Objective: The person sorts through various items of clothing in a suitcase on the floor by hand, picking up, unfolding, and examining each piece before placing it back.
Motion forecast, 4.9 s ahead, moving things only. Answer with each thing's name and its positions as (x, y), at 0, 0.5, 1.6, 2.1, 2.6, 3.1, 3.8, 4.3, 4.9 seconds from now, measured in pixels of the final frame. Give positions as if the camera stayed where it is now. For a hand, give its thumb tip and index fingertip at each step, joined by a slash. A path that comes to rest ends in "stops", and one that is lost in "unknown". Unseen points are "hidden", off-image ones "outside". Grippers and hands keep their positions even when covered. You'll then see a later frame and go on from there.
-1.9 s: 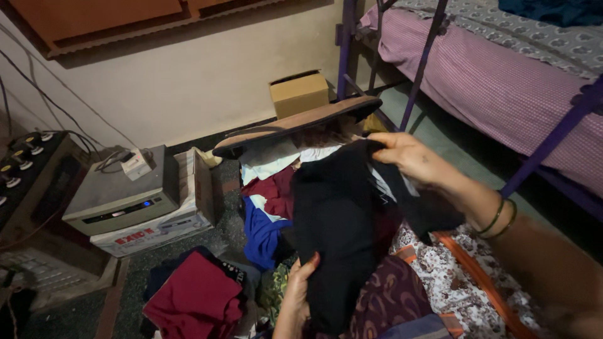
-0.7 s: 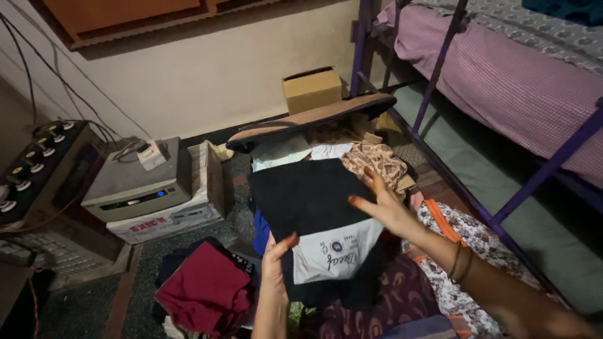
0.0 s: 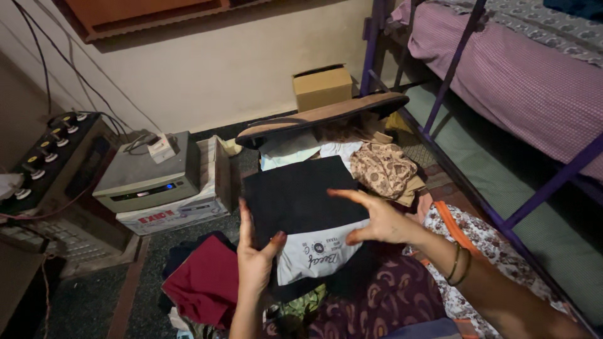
black T-shirt with white printed panel: (306, 224) (285, 228) (297, 262) (301, 261) (313, 258) stops
small dark plum garment: hidden (313, 177) (313, 177) (313, 177) (313, 177) (313, 177) (336, 196) (331, 204) (326, 211)
left hand: (284, 234)/(243, 198) (288, 270)/(253, 217) (297, 308)/(276, 269) (297, 293)/(278, 267) (309, 214)/(301, 198) (314, 201)/(305, 194) (343, 235)/(332, 219) (316, 218)/(299, 202) (314, 226)/(292, 201)
right hand: (347, 243)/(331, 190) (328, 238)/(315, 201) (325, 274)/(310, 251) (320, 257)/(311, 240) (371, 184)/(369, 173) (361, 201)/(361, 191) (356, 199)/(348, 191) (365, 199)/(358, 194) (375, 213)/(353, 211)

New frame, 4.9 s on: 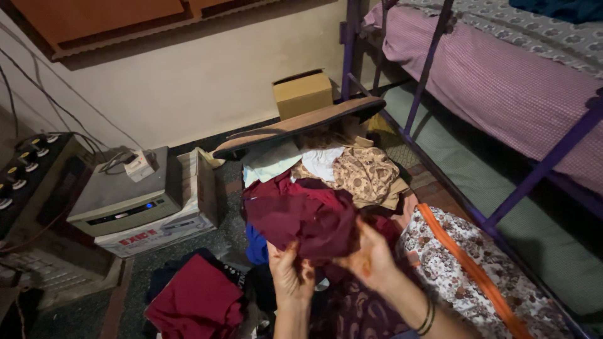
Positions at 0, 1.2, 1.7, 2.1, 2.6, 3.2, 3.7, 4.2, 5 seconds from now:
small dark plum garment: (309, 224) (334, 231) (328, 228) (320, 238) (311, 236) (341, 222) (354, 239) (347, 245) (295, 266)
left hand: (298, 240)/(275, 215) (312, 230)/(318, 226) (288, 213)/(285, 204) (293, 208)/(295, 202) (298, 207)/(308, 200) (346, 264)/(346, 249) (349, 268)/(351, 253) (337, 237)/(335, 221) (284, 270)/(274, 247)
right hand: (360, 221)/(339, 221) (344, 235)/(340, 216) (351, 215)/(344, 211) (328, 237)/(319, 231) (327, 209)/(317, 200) (336, 168)/(340, 153) (341, 189)/(340, 173) (344, 228)/(335, 220) (307, 264)/(295, 237)

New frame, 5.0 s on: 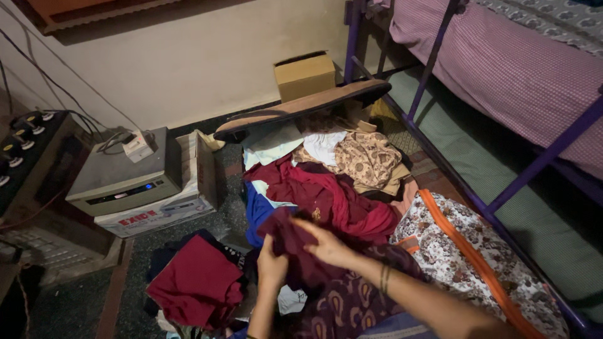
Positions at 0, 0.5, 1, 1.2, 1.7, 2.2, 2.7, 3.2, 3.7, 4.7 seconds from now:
small dark plum garment: (297, 247) (294, 263) (305, 263) (306, 261) (296, 283) stops
bright pinkish-red pants: (358, 212) (358, 212) (358, 212) (358, 212) (346, 205) (360, 193) (365, 193) (339, 235) (342, 254) (344, 213)
left hand: (283, 253)/(273, 230) (276, 256)/(268, 242) (289, 261)/(285, 252) (292, 262)/(287, 256) (325, 238)/(322, 230) (349, 238)/(339, 219) (312, 215)/(306, 205) (332, 206)/(304, 163) (345, 237)/(320, 193) (283, 193)/(287, 180)
right hand: (306, 248)/(295, 220) (298, 254)/(290, 250) (301, 255)/(297, 249) (313, 215)/(311, 210) (335, 202)/(341, 193) (372, 166)/(366, 155) (429, 132)/(428, 121) (349, 199)/(350, 168) (353, 229)/(343, 212) (354, 217)/(353, 201)

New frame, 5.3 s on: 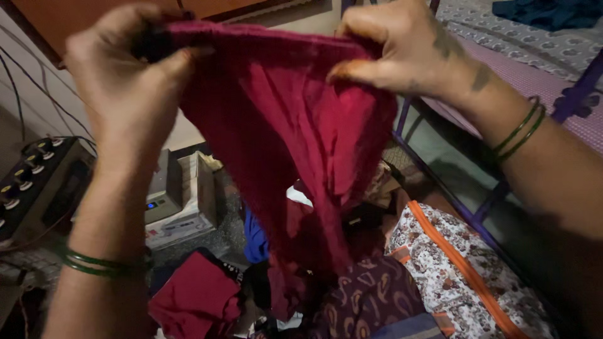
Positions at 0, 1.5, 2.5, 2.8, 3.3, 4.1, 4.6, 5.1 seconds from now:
bright pinkish-red pants: (292, 127) (311, 172) (328, 162) (353, 188) (376, 239) (363, 233) (330, 216) (322, 229)
left hand: (180, 48)/(180, 34) (302, 98)/(289, 93) (319, 193)/(294, 156) (359, 250)/(354, 231) (374, 310)/(380, 298) (337, 207)/(340, 199) (310, 200)/(308, 176) (292, 199)/(292, 185)
right hand: (330, 78)/(343, 50) (303, 78)/(279, 51) (323, 83)/(284, 57) (337, 104)/(296, 77) (340, 169)/(327, 163) (376, 203)/(355, 206) (380, 205)/(356, 190) (347, 227)/(341, 216)

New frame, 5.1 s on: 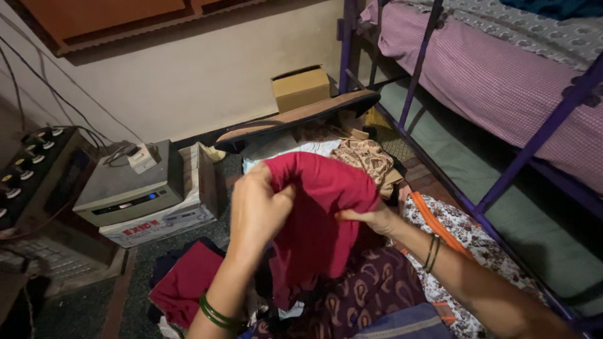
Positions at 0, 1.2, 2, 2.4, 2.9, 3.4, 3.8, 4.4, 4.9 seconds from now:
bright pinkish-red pants: (318, 217) (281, 215) (271, 241) (283, 269) (287, 271) (285, 258) (294, 276) stops
maroon shirt with gold emblem: (274, 205) (274, 205) (274, 205) (274, 205) (274, 205) (278, 206) (293, 188) (347, 151) (377, 126)
left hand: (289, 186)/(289, 172) (287, 226)/(266, 169) (276, 240)/(266, 227) (271, 266)/(270, 252) (277, 279)/(273, 266) (297, 277)/(285, 256) (298, 293)/(291, 267) (298, 292)/(298, 268) (301, 268)/(291, 259)
right hand: (343, 216)/(337, 205) (324, 209)/(316, 180) (302, 219)/(303, 206) (298, 251)/(304, 233) (301, 264)/(310, 244) (298, 215)/(305, 196) (322, 169)/(320, 161) (383, 78)/(372, 70) (427, 45)/(417, 36)

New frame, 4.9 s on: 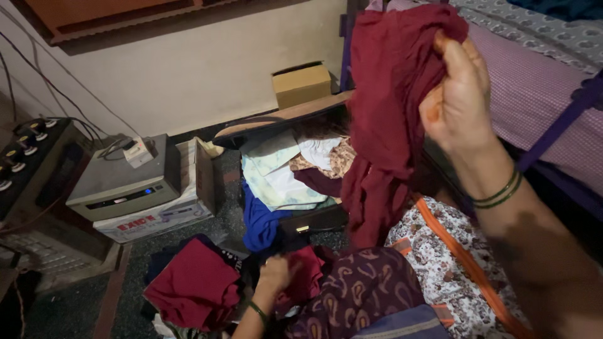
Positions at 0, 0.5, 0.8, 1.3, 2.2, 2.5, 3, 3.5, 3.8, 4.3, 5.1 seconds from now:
maroon shirt with gold emblem: (388, 122) (371, 166) (357, 176) (379, 210) (384, 237) (339, 234) (362, 216) (345, 208) (308, 201) (288, 203) (333, 240)
left hand: (301, 265)/(291, 256) (325, 183)/(325, 171) (269, 165)/(273, 151) (270, 177)/(275, 159) (301, 209)/(300, 179) (285, 197)/(289, 184) (244, 185)/(240, 177) (222, 177)/(216, 167) (169, 141)/(159, 131) (129, 147)/(119, 141) (280, 186)/(303, 163)
right hand: (445, 38)/(435, 28) (375, 118)/(361, 104) (392, 128)/(393, 113) (407, 153)/(407, 140) (360, 197)/(357, 188) (340, 254)/(339, 238) (372, 197)/(373, 193) (405, 174)/(409, 170) (396, 199)/(395, 193) (429, 165)/(425, 153) (331, 218)/(318, 182)

